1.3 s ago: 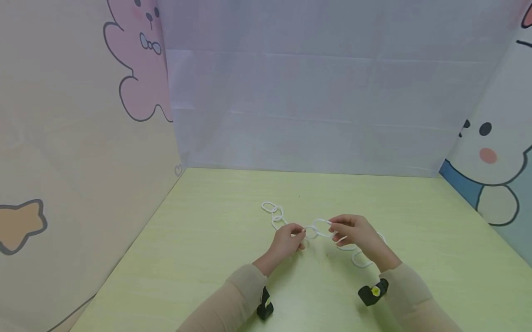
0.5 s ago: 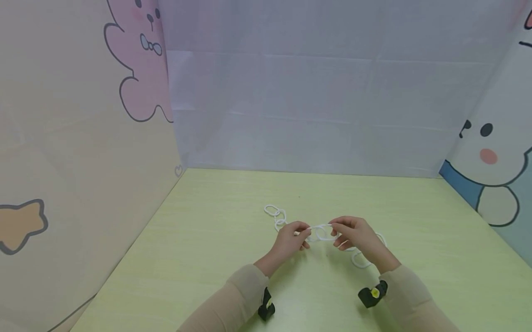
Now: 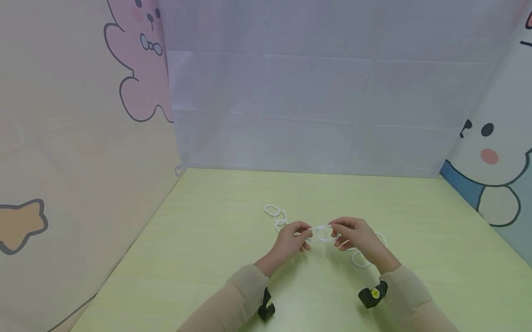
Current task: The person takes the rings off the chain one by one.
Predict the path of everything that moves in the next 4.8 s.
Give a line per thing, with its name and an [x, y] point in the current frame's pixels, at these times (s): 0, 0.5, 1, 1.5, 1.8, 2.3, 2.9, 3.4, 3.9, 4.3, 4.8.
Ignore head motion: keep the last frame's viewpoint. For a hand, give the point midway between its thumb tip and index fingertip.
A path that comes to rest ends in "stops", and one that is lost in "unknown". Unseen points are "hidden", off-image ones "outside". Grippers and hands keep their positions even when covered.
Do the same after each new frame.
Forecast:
white plastic ring: [327, 233] [328, 234] [328, 236] [326, 236] [326, 237] [325, 239] [324, 239] [324, 240] [325, 240] [330, 240] [338, 242]

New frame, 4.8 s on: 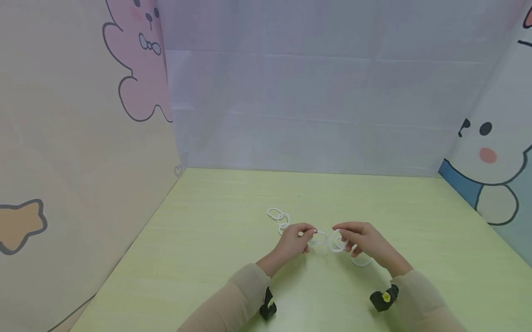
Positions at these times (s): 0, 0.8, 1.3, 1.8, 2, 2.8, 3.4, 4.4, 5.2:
white plastic ring: [338, 241] [357, 245] [370, 248] [380, 253] [381, 256] [388, 263] stops
right hand: [335, 230] [355, 234] [367, 237] [377, 242] [379, 245] [384, 254] [385, 254] [385, 247] [375, 222]

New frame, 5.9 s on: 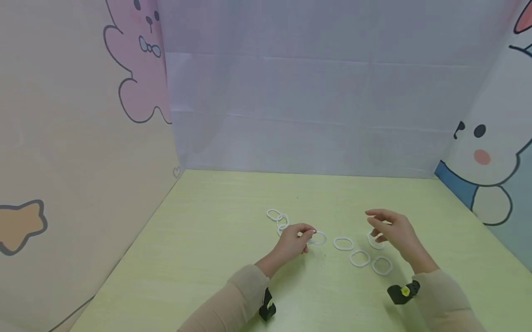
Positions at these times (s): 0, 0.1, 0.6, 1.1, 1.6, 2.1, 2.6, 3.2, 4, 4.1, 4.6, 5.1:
right hand: [367, 214] [365, 213] [354, 212] [342, 215] [329, 222] [321, 230] [317, 233] [319, 235] [320, 231] [320, 230] [324, 230] [326, 231]

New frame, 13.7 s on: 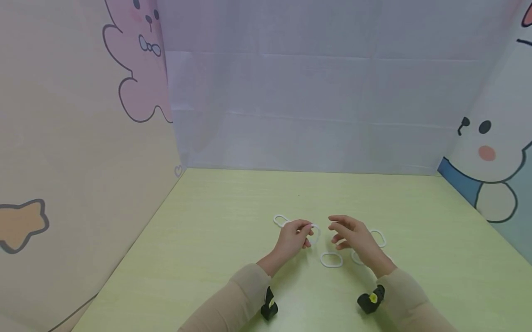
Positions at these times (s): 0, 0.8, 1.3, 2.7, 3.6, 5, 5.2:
right hand: [329, 221] [324, 221] [320, 223] [318, 229] [321, 222] [324, 226] [324, 229]

